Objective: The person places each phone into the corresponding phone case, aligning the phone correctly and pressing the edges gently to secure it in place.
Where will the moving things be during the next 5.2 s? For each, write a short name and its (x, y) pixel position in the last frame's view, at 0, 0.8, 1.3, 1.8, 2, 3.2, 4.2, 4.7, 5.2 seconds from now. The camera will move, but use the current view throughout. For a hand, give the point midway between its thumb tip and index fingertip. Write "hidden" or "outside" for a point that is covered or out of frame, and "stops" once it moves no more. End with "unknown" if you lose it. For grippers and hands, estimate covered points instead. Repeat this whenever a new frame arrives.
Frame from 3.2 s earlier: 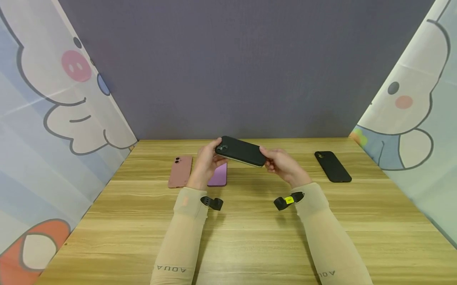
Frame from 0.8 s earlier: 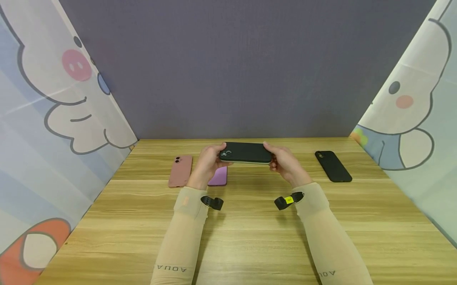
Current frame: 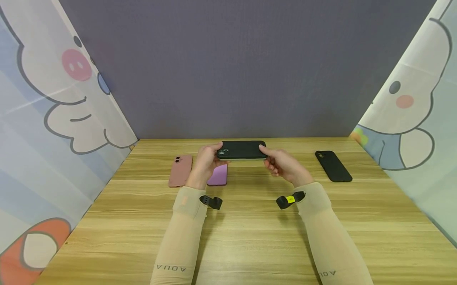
right hand: (264, 156) (262, 157) (262, 156) (262, 155) (261, 154) (267, 150) (266, 151) (264, 149) (266, 146)

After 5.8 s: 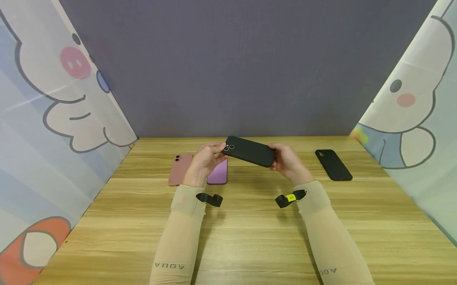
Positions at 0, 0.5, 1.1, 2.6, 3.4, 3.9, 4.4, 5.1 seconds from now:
phone in black case: (249, 151) (251, 157) (251, 155) (250, 154) (250, 156) (251, 158) (250, 162) (249, 164)
left hand: (225, 145) (228, 148) (228, 142) (241, 150) (241, 153) (240, 156) (245, 164) (253, 166)
right hand: (268, 147) (260, 152) (261, 151) (257, 152) (255, 154) (256, 161) (256, 164) (256, 165)

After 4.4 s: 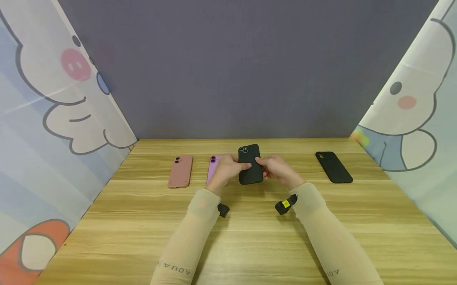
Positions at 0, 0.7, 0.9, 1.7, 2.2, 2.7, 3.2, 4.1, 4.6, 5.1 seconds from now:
phone in black case: (250, 164) (248, 166) (249, 167) (247, 168) (249, 172) stops
left hand: (245, 165) (253, 168) (254, 170) (252, 173) (255, 176) (253, 176) (253, 177) (247, 172) (231, 165) (224, 170)
right hand: (256, 166) (256, 167) (259, 168) (290, 163) (311, 166) (326, 167) (332, 168) stops

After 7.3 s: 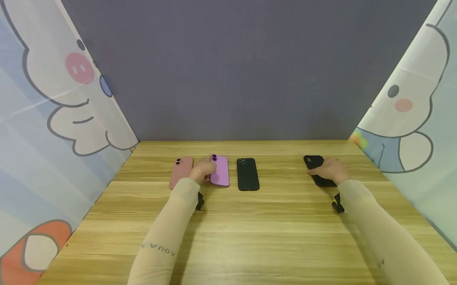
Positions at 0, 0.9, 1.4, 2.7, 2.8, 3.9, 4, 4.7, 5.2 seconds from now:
purple phone: (219, 170) (222, 170) (225, 167) (235, 161) (236, 160) (239, 158) (239, 157) (242, 157) (243, 158)
black phone case: (320, 170) (303, 170) (293, 170) (271, 160) (270, 159) (257, 154) (256, 155) stops
left hand: (209, 170) (213, 171) (217, 167) (227, 163) (228, 163) (233, 160) stops
right hand: (321, 170) (303, 172) (293, 174) (269, 163) (267, 163) (257, 151) (256, 152) stops

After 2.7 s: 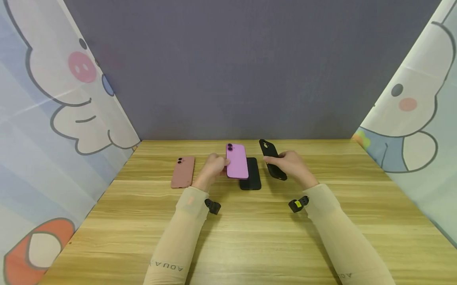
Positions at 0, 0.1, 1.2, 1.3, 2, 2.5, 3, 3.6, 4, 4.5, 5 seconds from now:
black phone case: (273, 160) (272, 159) (259, 154) (258, 154) (254, 155) stops
left hand: (229, 162) (230, 162) (235, 160) (235, 159) (237, 159) stops
right hand: (271, 163) (269, 163) (259, 151) (257, 151) (254, 153) (254, 151) (254, 152) (256, 153) (260, 155) (257, 159) (256, 159)

